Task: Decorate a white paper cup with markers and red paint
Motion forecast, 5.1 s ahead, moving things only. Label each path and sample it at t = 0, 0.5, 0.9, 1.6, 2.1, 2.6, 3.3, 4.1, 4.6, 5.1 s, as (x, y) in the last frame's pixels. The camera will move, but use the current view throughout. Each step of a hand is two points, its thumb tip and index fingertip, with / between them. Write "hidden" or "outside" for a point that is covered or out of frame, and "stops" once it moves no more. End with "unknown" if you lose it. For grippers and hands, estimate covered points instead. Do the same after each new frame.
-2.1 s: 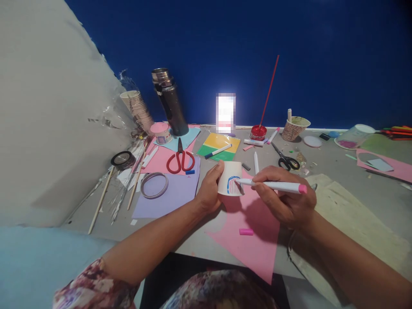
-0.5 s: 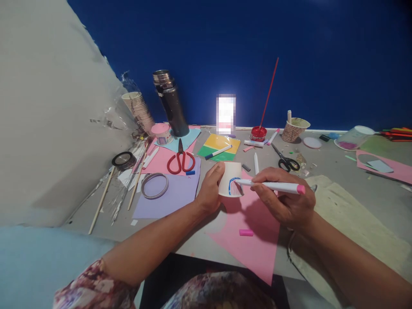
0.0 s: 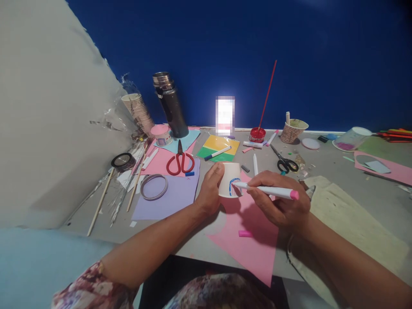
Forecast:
white marker with pink end: (267, 190) (272, 182) (276, 177) (274, 180) (272, 184) (263, 188) (264, 188) (269, 180) (270, 181) (269, 176)
right hand: (253, 186)/(247, 191) (258, 179)/(253, 186) (261, 175)/(259, 181) (261, 176)/(259, 185) (258, 181)/(256, 190) (252, 187)/(248, 193) (251, 187)/(248, 192) (258, 180)/(256, 189) (260, 180)/(256, 189) (258, 176)/(257, 185)

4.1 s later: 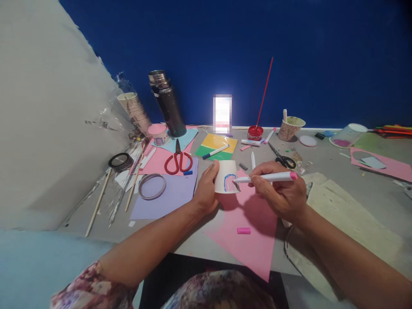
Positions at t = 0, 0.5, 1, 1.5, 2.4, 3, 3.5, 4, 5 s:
white paper cup: (226, 177) (226, 177) (228, 177) (230, 176) (229, 174) (229, 175) (227, 173) (227, 174) (223, 167)
white marker with pink end: (266, 178) (266, 178) (264, 174) (260, 179) (270, 161) (259, 177) (275, 158) (268, 161) (269, 153)
left hand: (219, 156)/(229, 165) (216, 156)/(229, 165) (218, 158)/(228, 167) (219, 159)/(226, 168) (217, 158)/(230, 166) (222, 158)/(225, 172) (217, 156)/(230, 165) (216, 158)/(233, 166) (214, 152)/(221, 155)
right hand: (255, 177)/(253, 186) (256, 178)/(253, 186) (255, 173)/(254, 182) (251, 176)/(249, 184) (266, 155)/(264, 165) (251, 175)/(249, 181) (274, 147)/(272, 159) (267, 151)/(263, 160) (266, 147)/(264, 152)

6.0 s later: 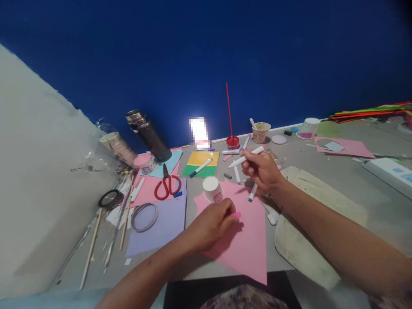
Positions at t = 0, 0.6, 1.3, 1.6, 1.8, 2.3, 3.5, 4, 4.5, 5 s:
white paper cup: (212, 190) (212, 190) (212, 190) (212, 190) (212, 190) (212, 190) (209, 186) (208, 187) (200, 178) (204, 183)
white marker with pink end: (247, 157) (238, 171) (206, 153) (215, 167) stops
pink marker cap: (236, 215) (219, 188) (195, 162) (202, 170) stops
white marker with teal end: (254, 191) (254, 191) (254, 191) (256, 190) (251, 188) (236, 176) (238, 164) (238, 166) (246, 151) (225, 182)
teal marker cap: (250, 199) (250, 199) (250, 199) (251, 199) (243, 194) (230, 195) (233, 206) stops
left hand: (240, 217)/(233, 218) (222, 189)/(224, 189) (196, 162)/(199, 164) (199, 167)/(201, 165) (194, 164)/(197, 163) (240, 197)/(239, 205) (202, 172)/(204, 170) (211, 188)/(208, 172) (188, 168)/(204, 165) (197, 172)/(210, 170)
right hand: (244, 152)/(244, 157) (233, 167)/(235, 172) (259, 142)/(255, 146) (264, 187)/(254, 184) (262, 188)/(257, 185) (232, 187)/(231, 186) (236, 159)/(235, 164) (234, 163)/(235, 166) (241, 146)/(243, 152) (227, 184)/(227, 184)

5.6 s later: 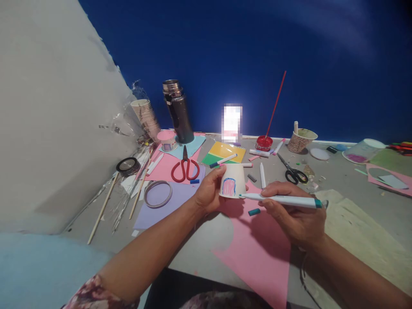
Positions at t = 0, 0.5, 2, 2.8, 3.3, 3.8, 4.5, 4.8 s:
right hand: (261, 198)/(261, 197) (261, 199)/(260, 199) (264, 200)/(261, 204) (263, 203)/(260, 206) (263, 202)/(261, 204) (264, 202)/(263, 205) (266, 198)/(266, 201) (267, 203)/(265, 206)

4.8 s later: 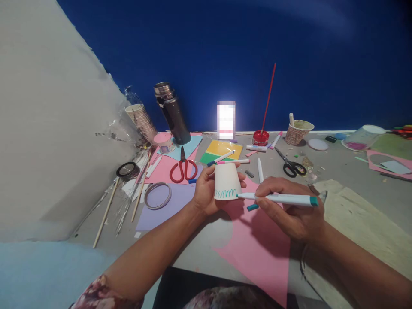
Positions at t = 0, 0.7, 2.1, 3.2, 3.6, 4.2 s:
white paper cup: (227, 181) (226, 182) (230, 183) (228, 183) (232, 187) (243, 183)
white marker with teal end: (278, 198) (278, 200) (281, 196) (292, 195) (256, 179) (258, 174)
left hand: (218, 165)/(239, 165) (214, 160)/(237, 166) (222, 169)/(240, 166) (219, 167)/(238, 165) (223, 170)/(240, 171) (238, 201)/(243, 164)
right hand: (260, 197)/(257, 200) (261, 199)/(258, 203) (261, 196)/(262, 198) (269, 193)/(264, 194) (237, 211)/(242, 170) (246, 203)/(245, 163)

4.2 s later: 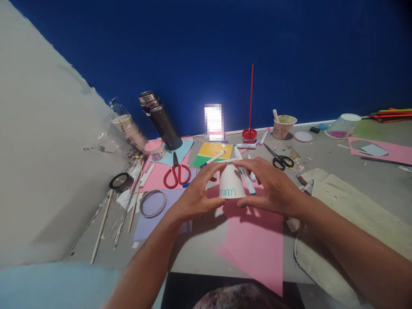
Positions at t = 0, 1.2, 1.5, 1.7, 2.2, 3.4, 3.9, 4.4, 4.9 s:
white paper cup: (232, 182) (229, 177) (230, 177) (229, 176) stops
white marker with teal end: (245, 172) (265, 185) (266, 181) (268, 182) (274, 178) (281, 176) (282, 172) (285, 174) (287, 173)
left hand: (228, 200)/(230, 164) (228, 194)/(226, 162) (228, 196)/(226, 162) (227, 195)/(225, 162) (230, 194)/(223, 160) (232, 197)/(220, 164) (230, 194)/(218, 162) stops
right hand: (237, 201)/(231, 163) (252, 187)/(248, 189) (252, 183)/(249, 185) (254, 183)/(250, 186) (259, 180)/(256, 181) (264, 177)/(260, 181) (267, 174)/(263, 177) (269, 174)/(265, 182) (270, 174)/(266, 180)

